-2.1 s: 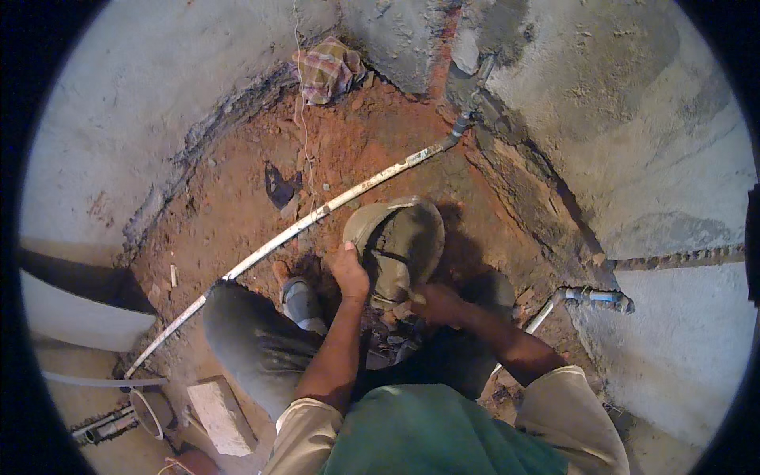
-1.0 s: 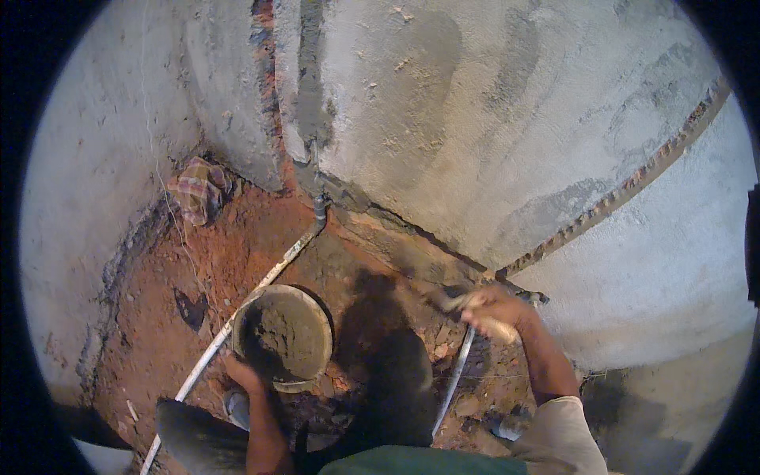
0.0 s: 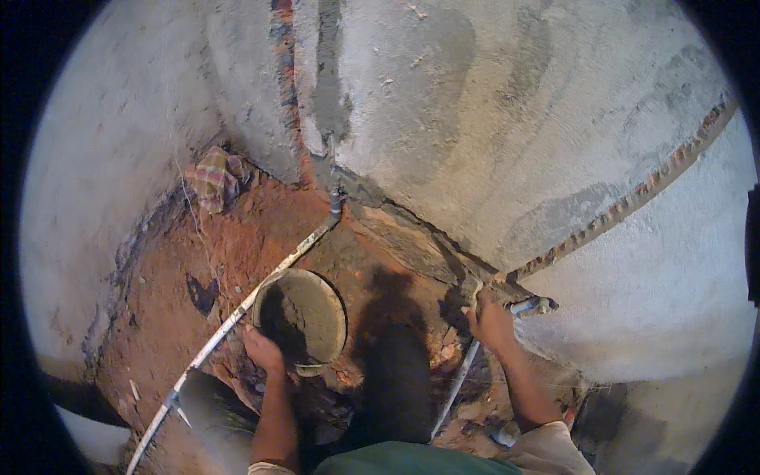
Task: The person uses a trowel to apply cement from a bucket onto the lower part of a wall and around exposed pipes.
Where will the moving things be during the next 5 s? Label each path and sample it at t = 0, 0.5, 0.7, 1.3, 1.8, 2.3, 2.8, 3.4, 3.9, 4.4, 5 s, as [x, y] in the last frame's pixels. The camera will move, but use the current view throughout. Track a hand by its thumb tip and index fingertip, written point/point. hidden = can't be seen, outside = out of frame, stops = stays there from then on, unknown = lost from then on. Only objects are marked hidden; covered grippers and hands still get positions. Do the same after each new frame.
masonry trowel: [467, 278] [475, 289] [441, 290] [468, 282] [469, 294] [331, 341] [322, 352] [298, 320] [456, 300] [483, 283] [493, 285]
left hand: [249, 327]/[247, 326] [243, 321]/[244, 319] [243, 317]/[248, 317] [246, 322]/[244, 318] [244, 317]/[249, 317] [247, 307]/[253, 307] [258, 316]/[260, 317] [244, 304]/[249, 304] [233, 298]/[245, 296] [234, 297]/[236, 295] [234, 298]/[245, 301]
right hand: [466, 311]/[481, 300] [468, 324]/[485, 313] [440, 324]/[458, 309] [460, 318]/[476, 303] [461, 333]/[477, 323] [353, 365]/[370, 349] [337, 373]/[338, 368] [305, 361]/[318, 354] [440, 356]/[461, 350] [473, 323]/[489, 319] [491, 327]/[507, 326]

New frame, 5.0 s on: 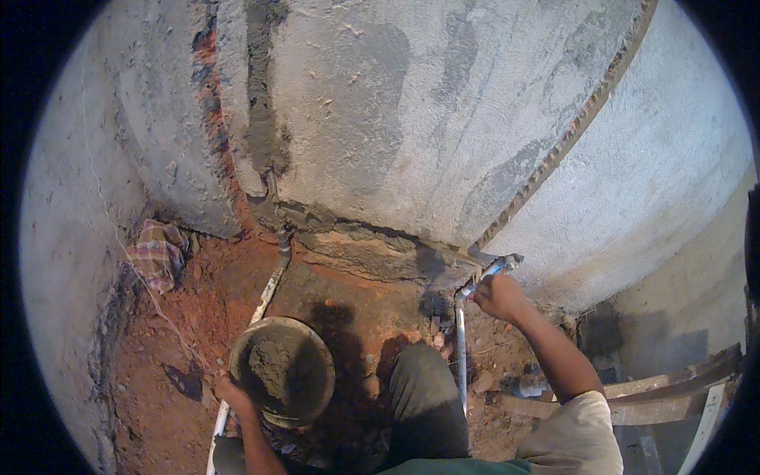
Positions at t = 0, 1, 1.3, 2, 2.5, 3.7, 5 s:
masonry trowel: [461, 261] [442, 278] [344, 363] [317, 369] [326, 363] [299, 384] [454, 253]
left hand: [222, 370]/[233, 369] [223, 371]/[227, 369] [239, 364]/[244, 366] [247, 374]/[258, 386] [250, 377]/[257, 380] [231, 386]/[234, 377] [222, 380]/[236, 368]
right hand: [474, 297]/[487, 291] [449, 320]/[463, 309] [363, 388]/[366, 373] [331, 403]/[335, 394] [363, 375]/[361, 360] [329, 409]/[337, 398] [458, 283]/[468, 274]

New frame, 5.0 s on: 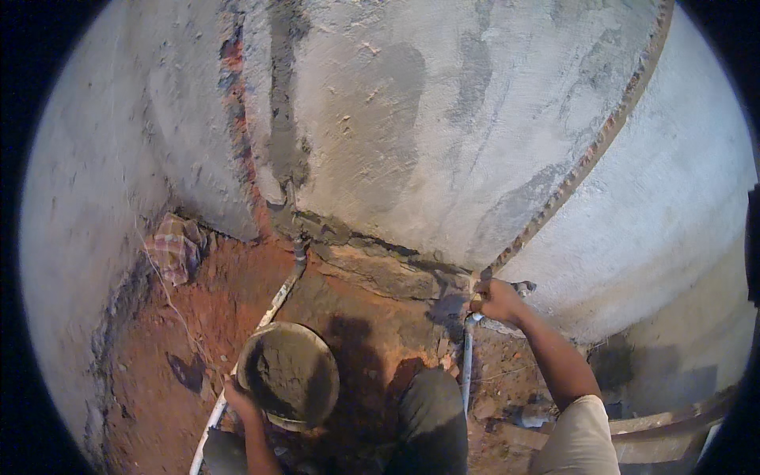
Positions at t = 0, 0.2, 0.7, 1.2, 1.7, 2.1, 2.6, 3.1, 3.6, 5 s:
masonry trowel: [467, 277] [465, 275] [458, 276] [460, 269] [446, 273] [441, 268] [313, 376] [313, 395] [323, 391] [315, 412]
left hand: [223, 375]/[238, 366] [221, 375]/[235, 366] [221, 377]/[235, 367] [223, 374]/[236, 366] [229, 372]/[243, 364] [232, 377]/[242, 375] [252, 377]/[261, 393] [255, 378]/[261, 382] [254, 378]/[258, 379] [236, 378]/[249, 376]
right hand: [468, 307]/[480, 299] [472, 309]/[484, 300] [469, 320]/[481, 310] [475, 291]/[483, 286] [455, 305]/[469, 299] [455, 320]/[467, 312] [336, 403]/[336, 391] [336, 425]/[344, 413] [346, 415]/[347, 403] [329, 420]/[330, 406]

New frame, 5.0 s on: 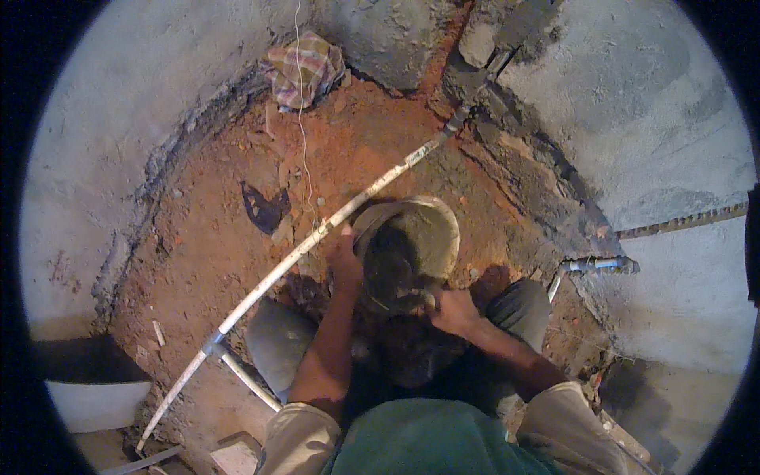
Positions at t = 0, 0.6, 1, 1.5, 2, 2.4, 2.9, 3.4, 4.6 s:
round cement bucket: [404, 255] [401, 241] [401, 240] [404, 241] [402, 240] [404, 241] [403, 240] [403, 244] [414, 252]
masonry trowel: [413, 292] [520, 221] [564, 205] [586, 203] [600, 226] [595, 210] [583, 194] [611, 207] [445, 254]
left hand: [348, 227]/[362, 230] [330, 221]/[349, 215] [331, 221]/[346, 222] [334, 221]/[348, 220] [335, 219]/[350, 214] [337, 220]/[351, 217] [342, 222]/[351, 221] [340, 224]/[350, 227] [378, 232]/[375, 240]
right hand: [426, 306]/[431, 291] [512, 288]/[521, 272] [567, 237]/[574, 241] [589, 234]/[593, 232] [600, 256]/[604, 254] [604, 237]/[606, 238] [587, 232]/[594, 237] [611, 252]/[615, 255] [483, 271]/[484, 257]

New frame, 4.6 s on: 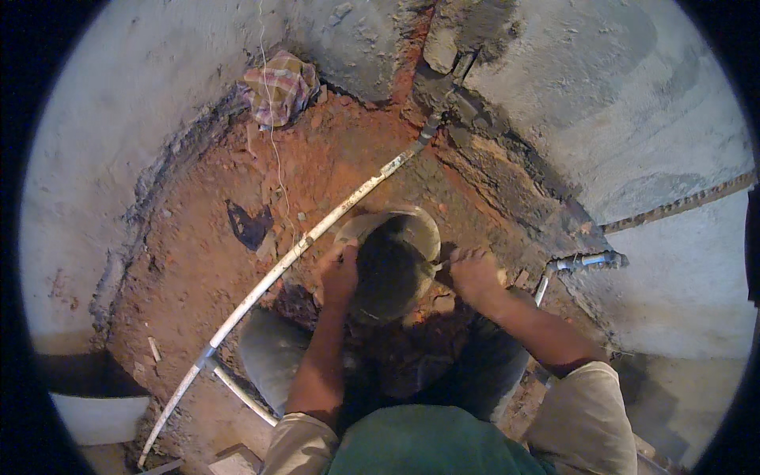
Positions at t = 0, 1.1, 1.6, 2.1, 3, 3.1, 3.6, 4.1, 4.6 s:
round cement bucket: [388, 261] [376, 249] stops
masonry trowel: [423, 261] [388, 276] [512, 198] [531, 171] [538, 183] [530, 170] [548, 191] [538, 189] [572, 185]
left hand: [352, 243]/[350, 251] [307, 238]/[324, 237] [308, 235]/[325, 239] [312, 233]/[328, 237] [320, 232]/[330, 243] [319, 233]/[330, 243] stops
right hand: [462, 276]/[462, 262] [415, 317]/[418, 300] [512, 257]/[524, 252] [537, 205]/[549, 205] [547, 220]/[554, 211] [539, 209]/[545, 204] [558, 227]/[563, 230] [546, 216]/[556, 208] [572, 234]/[580, 227]

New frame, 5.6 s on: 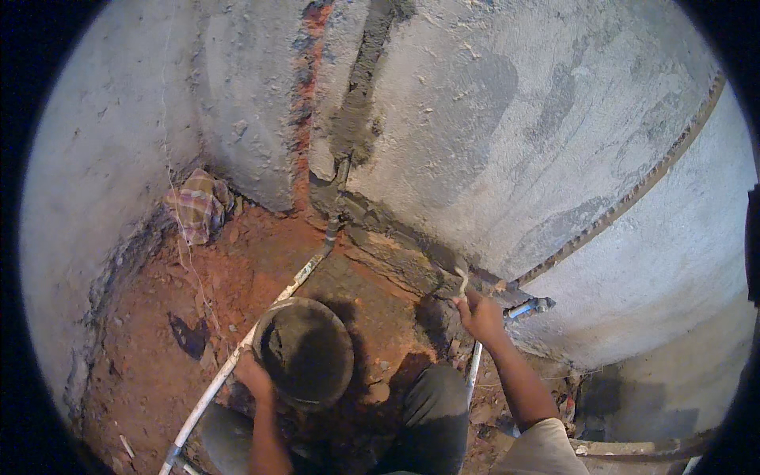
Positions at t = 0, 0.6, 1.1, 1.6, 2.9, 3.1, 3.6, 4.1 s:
round cement bucket: [303, 353] [304, 354] [304, 355] [296, 352] [301, 355] [299, 354] [300, 357] [310, 369]
masonry trowel: [449, 262] [417, 262] [429, 243] [432, 264] [443, 284] [455, 274] [399, 336] [350, 363]
left hand: [244, 350]/[251, 354] [248, 349]/[256, 355] [247, 349]/[256, 354] [240, 352]/[248, 354] [248, 346]/[255, 357] [246, 346]/[253, 355] [255, 350]/[254, 349] [275, 353]/[276, 359]
right hand: [458, 302]/[467, 296] [429, 302]/[440, 293] [435, 281]/[445, 271] [444, 299]/[452, 294] [449, 312]/[463, 310] [463, 301]/[477, 302] [426, 373]/[438, 359] [376, 380]/[375, 362]

